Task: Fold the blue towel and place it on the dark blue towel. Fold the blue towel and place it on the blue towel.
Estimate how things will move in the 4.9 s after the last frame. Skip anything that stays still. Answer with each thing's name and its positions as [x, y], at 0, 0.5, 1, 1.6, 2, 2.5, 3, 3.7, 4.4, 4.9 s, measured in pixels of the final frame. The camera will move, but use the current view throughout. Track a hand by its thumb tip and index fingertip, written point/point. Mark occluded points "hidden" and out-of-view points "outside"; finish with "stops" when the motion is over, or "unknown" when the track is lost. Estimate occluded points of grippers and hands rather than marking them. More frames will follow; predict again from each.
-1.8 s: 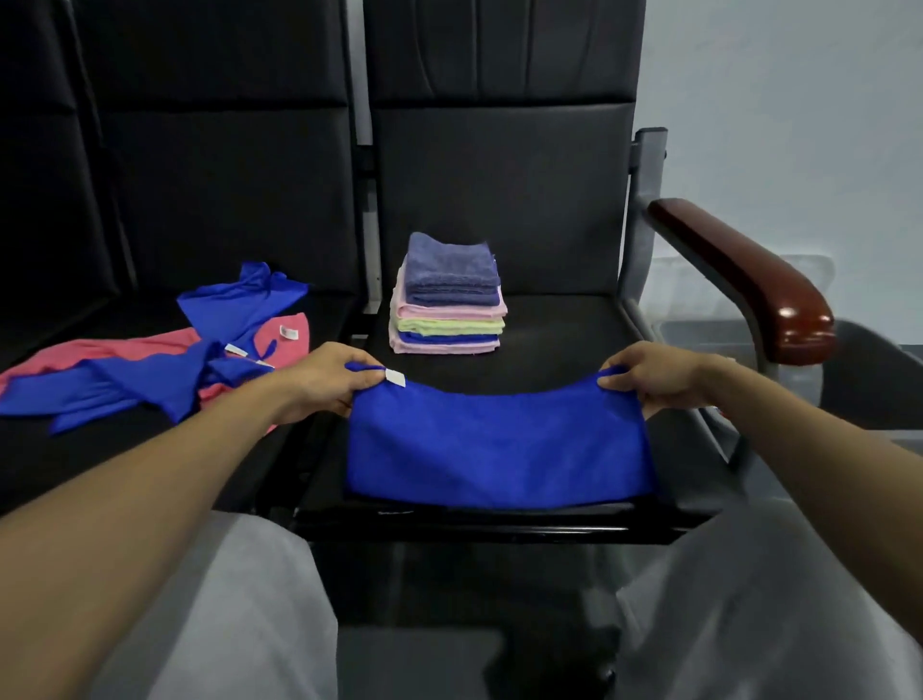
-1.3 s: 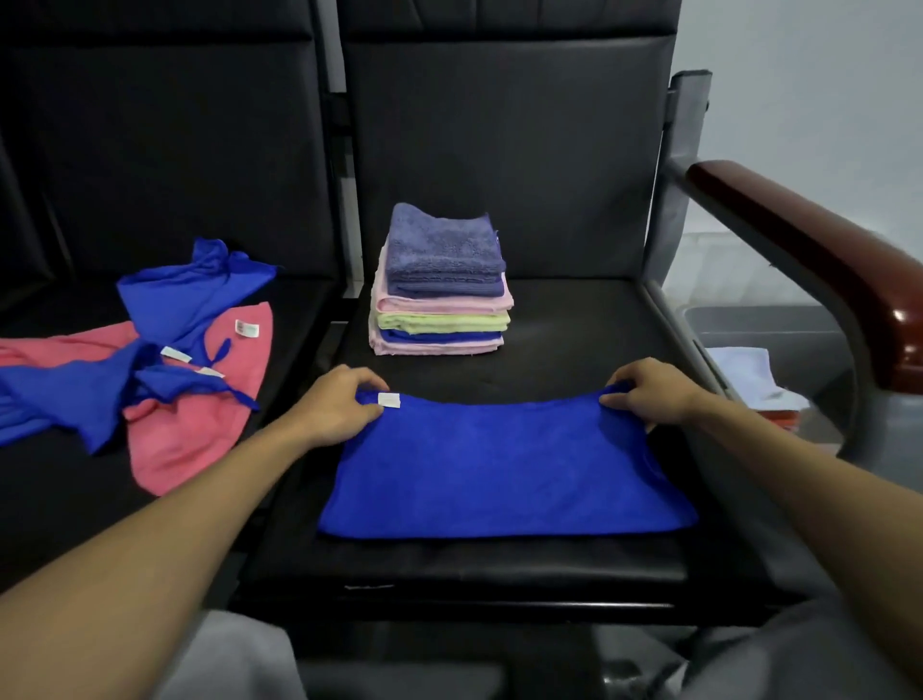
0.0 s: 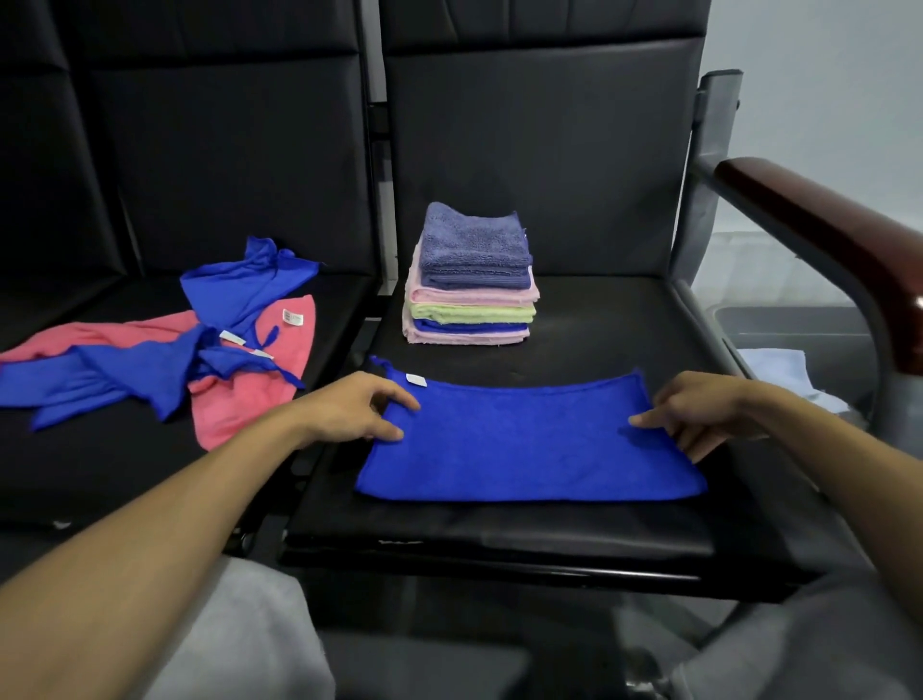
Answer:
blue towel: [526, 440] [588, 443] [602, 465] [590, 446] [551, 402] [501, 323] [483, 214] [474, 235] [466, 230] [466, 230]
left hand: [402, 436]/[418, 414] [548, 408]/[534, 350] [680, 447]/[646, 377] [539, 405]/[561, 402] [479, 357]/[498, 346] [451, 332]/[460, 320] [429, 187]/[437, 170] [434, 257]/[408, 222] [168, 388]/[183, 377] [83, 408]/[104, 392]
right hand: [630, 424]/[646, 436] [656, 429]/[641, 430] [662, 430]/[649, 428] [606, 403]/[643, 403] [551, 329]/[557, 354] [541, 274]/[521, 261] [526, 193]/[511, 184] [524, 247]/[533, 250] [268, 362]/[260, 352] [169, 369]/[166, 345]

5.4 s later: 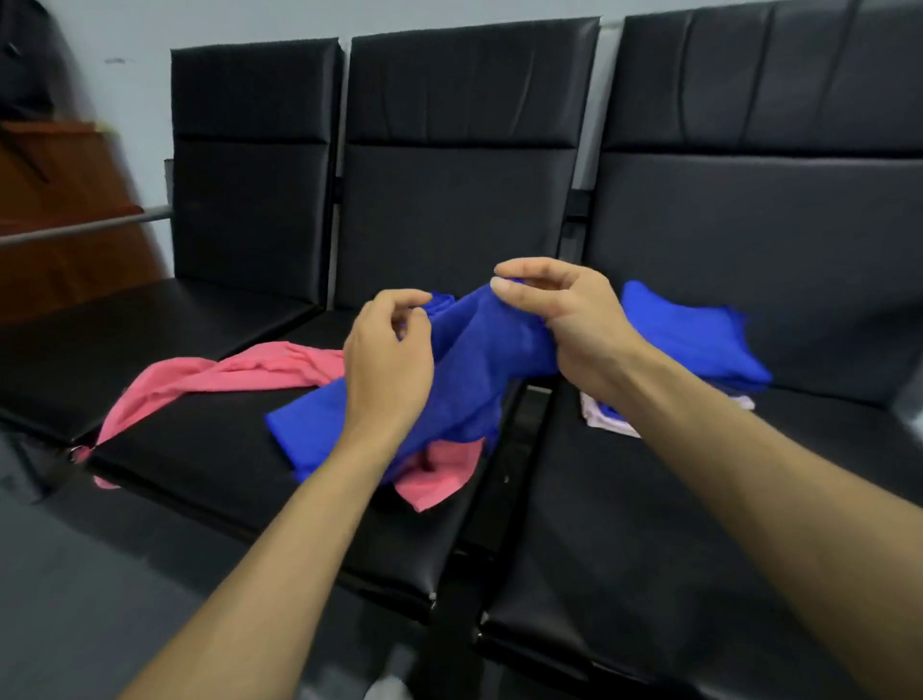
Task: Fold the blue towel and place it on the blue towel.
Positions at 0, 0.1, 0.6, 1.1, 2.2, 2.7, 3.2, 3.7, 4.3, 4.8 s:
blue towel: [450, 375] [480, 416] [623, 561] [696, 582] [719, 461] [786, 380] [774, 631] [737, 608] [744, 608] [669, 560]
left hand: [413, 311]/[432, 294] [462, 303]/[479, 285] [774, 460]/[804, 438] [811, 528]/[742, 522] [630, 298]/[641, 300] [678, 263]/[688, 266] [654, 497]/[655, 509] [624, 475]/[624, 478] [651, 539]/[620, 526] [562, 474]/[561, 486]
right hand: [491, 289]/[495, 277] [544, 298]/[552, 279] [818, 440]/[817, 415] [894, 488]/[879, 492] outside outside outside outside [895, 585]/[919, 570] [835, 555]/[879, 597]

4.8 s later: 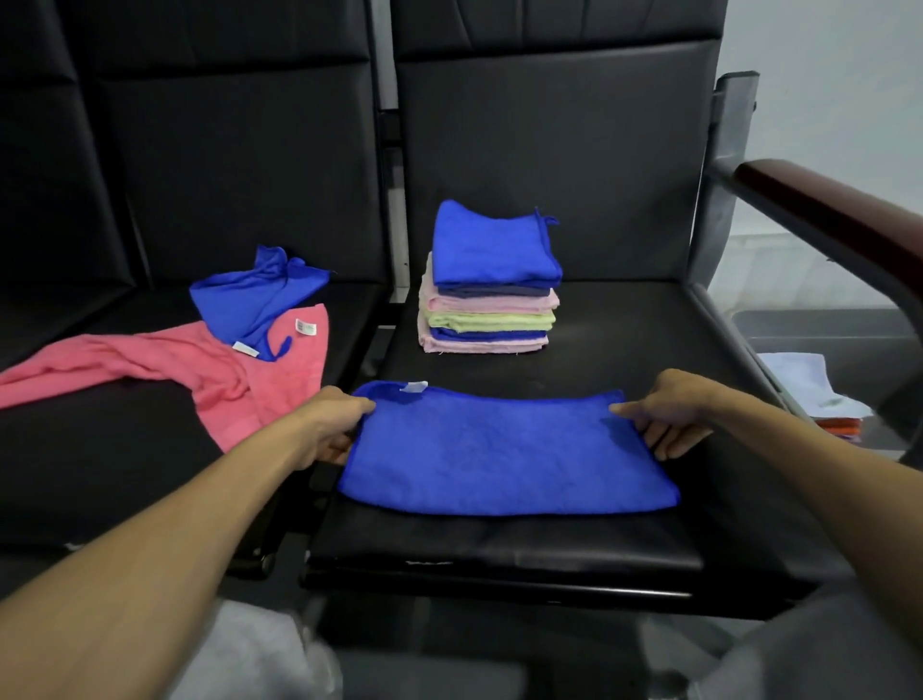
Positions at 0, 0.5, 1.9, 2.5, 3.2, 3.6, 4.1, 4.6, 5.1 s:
blue towel: [505, 453] [523, 454] [571, 453] [490, 342] [497, 222] [492, 249] [491, 240] stops
left hand: [377, 406]/[376, 417] [417, 414]/[422, 409] [505, 406]/[523, 413] [450, 340]/[482, 355] [450, 196]/[443, 162] [453, 249]/[430, 219] [295, 334]/[307, 319] [138, 416]/[163, 402] [153, 404]/[179, 397]
right hand: [608, 412]/[640, 436] [620, 439]/[630, 450] [589, 408]/[607, 421] [524, 279]/[504, 286] [532, 205]/[526, 187] [539, 247]/[543, 223] [392, 292]/[374, 274] [268, 344]/[254, 341] [242, 344]/[234, 362]

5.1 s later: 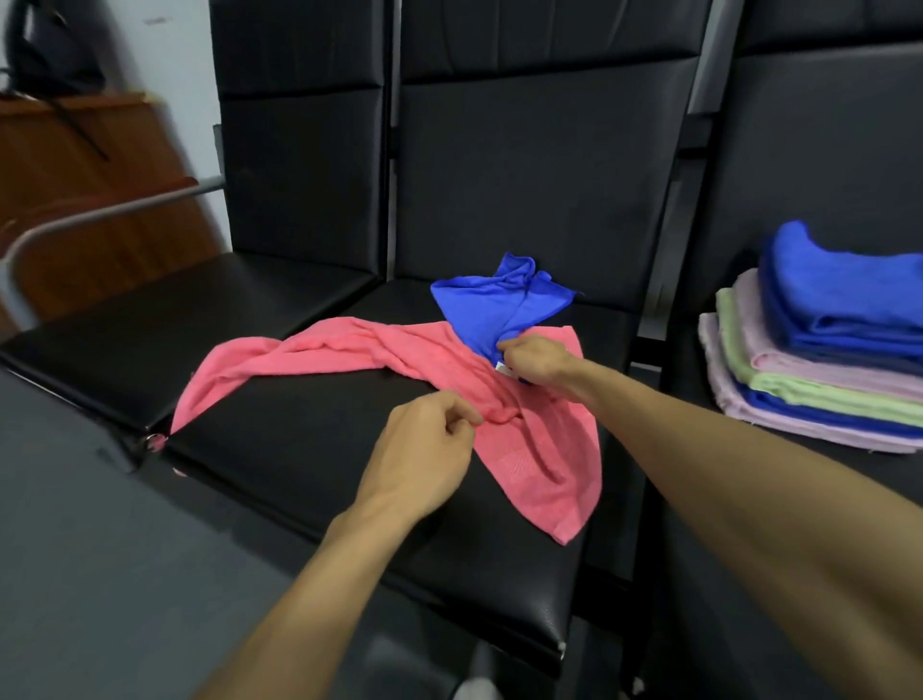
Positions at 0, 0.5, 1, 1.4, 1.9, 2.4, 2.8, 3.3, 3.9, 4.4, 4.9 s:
blue towel: [500, 303] [558, 289] [787, 461] [862, 574] outside outside [903, 602] [916, 580] [913, 395] outside outside
left hand: [459, 421]/[485, 420] [545, 347]/[566, 327] [865, 394]/[909, 321] outside outside outside [911, 498]/[883, 526] [818, 453]/[770, 471] [803, 217]/[835, 199] outside [840, 580]/[847, 581]
right hand: [511, 361]/[501, 380] [621, 191]/[633, 176] outside outside outside outside outside outside outside outside outside

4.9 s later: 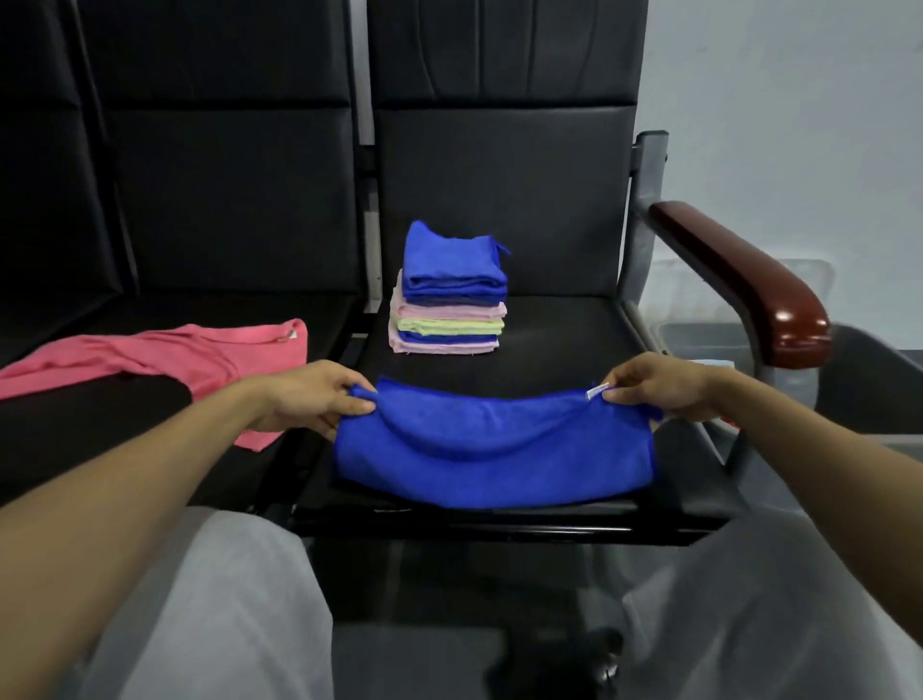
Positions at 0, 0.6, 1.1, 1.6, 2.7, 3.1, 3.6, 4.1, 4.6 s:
blue towel: [495, 450] [491, 440] [496, 437] [476, 428] [528, 444] [530, 431] [494, 365] [471, 348] [461, 249]
left hand: [373, 409]/[382, 410] [392, 377]/[389, 368] [391, 407]/[368, 404] [377, 393]/[377, 385] [580, 398]/[565, 385] [489, 409]/[506, 415] [446, 355]/[455, 360] [422, 336]/[426, 322] [416, 213]/[420, 211]
right hand: [604, 396]/[603, 408] [577, 388]/[581, 391] [563, 397]/[579, 387] [555, 411]/[579, 414] [589, 403]/[575, 418] [550, 396]/[575, 411] [501, 318]/[492, 329] [507, 315]/[494, 308] [500, 232]/[491, 230]

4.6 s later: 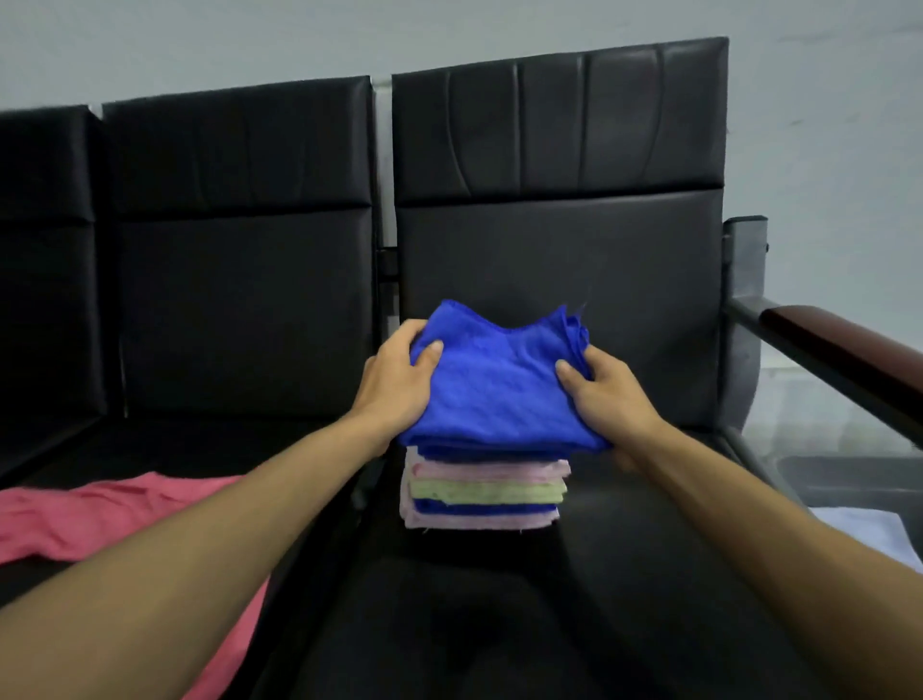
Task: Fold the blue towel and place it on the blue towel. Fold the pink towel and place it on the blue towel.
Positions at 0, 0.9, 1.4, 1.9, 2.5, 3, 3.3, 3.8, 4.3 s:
pink towel: [108, 517] [108, 517] [108, 517] [122, 532] [116, 697] [247, 691] [199, 682] outside outside
left hand: [436, 335]/[443, 331] [321, 464]/[333, 438] [50, 670]/[87, 649] [82, 636]/[103, 556] [367, 668]/[330, 675] [543, 637]/[545, 608] [426, 597]/[449, 588] [414, 632]/[392, 619] [427, 627]/[429, 633]
right hand: [557, 359]/[544, 357] [465, 412]/[452, 392] [232, 596]/[260, 605] [220, 541]/[223, 556] [583, 425]/[558, 440] [604, 581]/[603, 581] outside outside [648, 600]/[638, 616]

